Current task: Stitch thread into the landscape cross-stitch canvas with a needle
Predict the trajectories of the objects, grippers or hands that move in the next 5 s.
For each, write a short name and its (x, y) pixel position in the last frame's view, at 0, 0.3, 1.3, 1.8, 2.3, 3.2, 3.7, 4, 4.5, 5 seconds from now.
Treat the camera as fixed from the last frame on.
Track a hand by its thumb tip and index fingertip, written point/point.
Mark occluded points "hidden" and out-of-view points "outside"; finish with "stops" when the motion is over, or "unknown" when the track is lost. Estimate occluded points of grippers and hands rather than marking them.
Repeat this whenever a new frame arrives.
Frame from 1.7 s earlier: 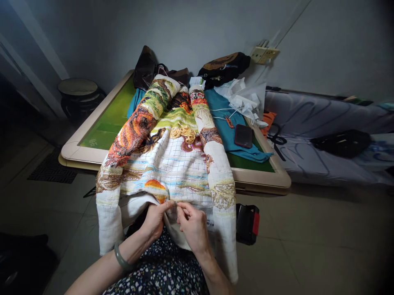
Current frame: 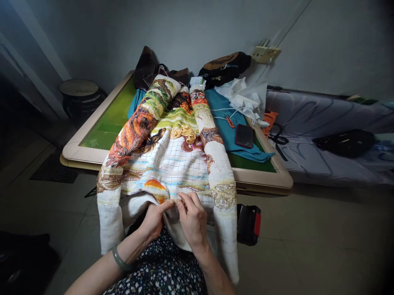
needle with pale thread: (176, 199) (185, 192) (176, 203) (175, 204) (174, 206) (174, 205) (174, 205) (176, 199) (195, 186) (199, 189)
left hand: (174, 199)/(175, 194) (174, 200)/(173, 191) (174, 200)/(172, 191) (174, 199)/(174, 196) (174, 197)/(175, 195) (174, 198)/(174, 198) (175, 198)/(174, 199) (175, 199)/(176, 196) (172, 198)/(172, 190) (175, 199)/(171, 185)
right hand: (179, 198)/(176, 197) (186, 187)/(185, 192) (179, 205)/(174, 208) (177, 206)/(175, 209) (177, 206)/(174, 207) (175, 207)/(174, 208) (176, 205)/(173, 208) (179, 200)/(176, 197) (196, 183)/(195, 188) (200, 188)/(201, 187)

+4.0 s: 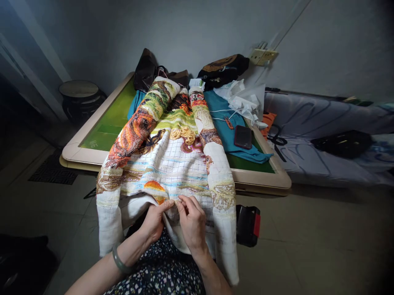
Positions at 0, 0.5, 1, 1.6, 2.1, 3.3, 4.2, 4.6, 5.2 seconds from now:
needle with pale thread: (176, 200) (194, 187) (199, 190) (194, 193) (202, 194) (178, 207) stops
left hand: (174, 200)/(175, 197) (171, 199)/(172, 191) (175, 200)/(171, 186) (175, 201)/(172, 188) (176, 201)/(170, 186) (175, 202)/(174, 192) (174, 203)/(174, 196) (174, 202)/(172, 192) (175, 202)/(174, 196)
right hand: (179, 201)/(176, 198) (196, 184)/(195, 188) (200, 189)/(201, 188) (198, 194)/(196, 197) (205, 193)/(202, 195) (180, 209)/(177, 209) stops

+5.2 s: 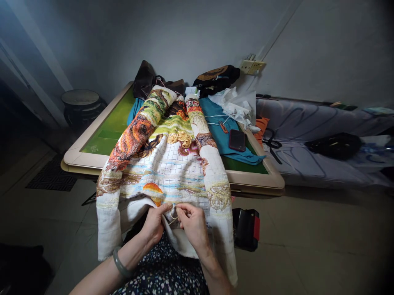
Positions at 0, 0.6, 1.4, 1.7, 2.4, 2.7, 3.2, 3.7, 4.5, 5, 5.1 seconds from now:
needle with pale thread: (175, 206) (174, 208) (174, 208) (173, 208) (173, 207) (173, 207) (174, 200) (187, 193) (174, 207) (173, 208) (172, 209)
right hand: (177, 207)/(173, 209) (175, 209)/(174, 210) (174, 208)/(173, 211) (174, 207)/(173, 210) (174, 207)/(173, 210) (175, 206)/(173, 210) (176, 200)/(173, 198) (189, 192)/(190, 193) (176, 209)/(172, 209) (173, 208)/(172, 210) (171, 209)/(172, 211)

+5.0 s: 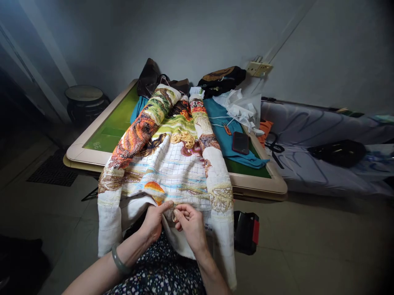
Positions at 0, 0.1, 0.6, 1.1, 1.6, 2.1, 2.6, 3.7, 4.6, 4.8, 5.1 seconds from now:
needle with pale thread: (174, 208) (173, 209) (174, 208) (174, 208) (174, 207) (173, 207) (174, 206) (191, 192) (176, 206) stops
left hand: (173, 201)/(172, 196) (173, 201)/(172, 197) (174, 201)/(173, 201) (174, 200)/(173, 204) (174, 200)/(173, 204) (174, 200)/(172, 203) (174, 201)/(174, 205) (173, 202)/(171, 190) (173, 201)/(172, 193) (173, 201)/(172, 194) (173, 201)/(174, 202)
right hand: (174, 209)/(174, 210) (173, 209)/(173, 211) (174, 209)/(173, 210) (174, 209)/(173, 210) (174, 207)/(173, 211) (173, 207)/(171, 209) (174, 206)/(172, 208) (192, 188)/(192, 194) (176, 209)/(173, 208) (176, 208)/(173, 208) (174, 205)/(174, 209)

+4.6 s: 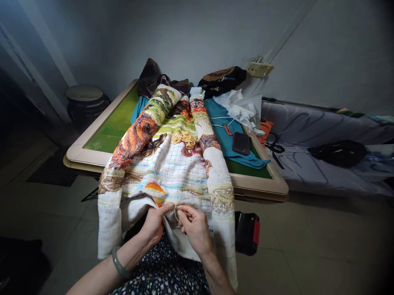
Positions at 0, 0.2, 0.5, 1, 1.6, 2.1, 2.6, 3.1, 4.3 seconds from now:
needle with pale thread: (177, 207) (176, 207) (176, 207) (174, 209) (177, 200) (188, 195) (178, 207) (177, 207) (175, 209)
left hand: (174, 202)/(173, 194) (174, 202)/(173, 195) (174, 203)/(175, 203) (174, 201)/(173, 198) (174, 201)/(174, 198) (174, 202)/(173, 192) (174, 203)/(173, 194) (174, 203)/(173, 195) (174, 201)/(173, 198)
right hand: (177, 210)/(174, 209) (177, 209)/(174, 210) (175, 207)/(175, 210) (174, 208)/(174, 212) (178, 202)/(176, 198) (190, 193)/(190, 194) (181, 212)/(177, 208) (179, 212)/(174, 209) (176, 211)/(174, 212)

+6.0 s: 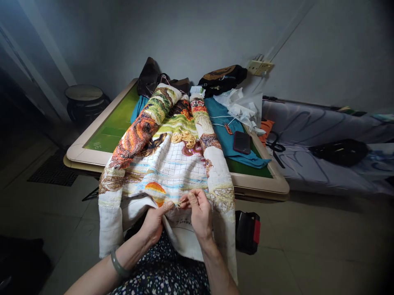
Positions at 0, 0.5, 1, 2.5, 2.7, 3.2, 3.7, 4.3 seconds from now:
needle with pale thread: (189, 193) (192, 200) (177, 207) (181, 202) (183, 201) (192, 194) (177, 208) (177, 208)
left hand: (173, 202)/(172, 193) (173, 202)/(172, 192) (174, 203)/(172, 192) (181, 203)/(179, 200) (180, 203)/(177, 196) (173, 204)/(171, 192) stops
right hand: (190, 191)/(187, 196) (192, 200)/(191, 200) (179, 209)/(175, 210) (181, 204)/(179, 202) (185, 199)/(183, 204) (192, 194)/(190, 192) (177, 211)/(175, 212) (178, 212)/(174, 211)

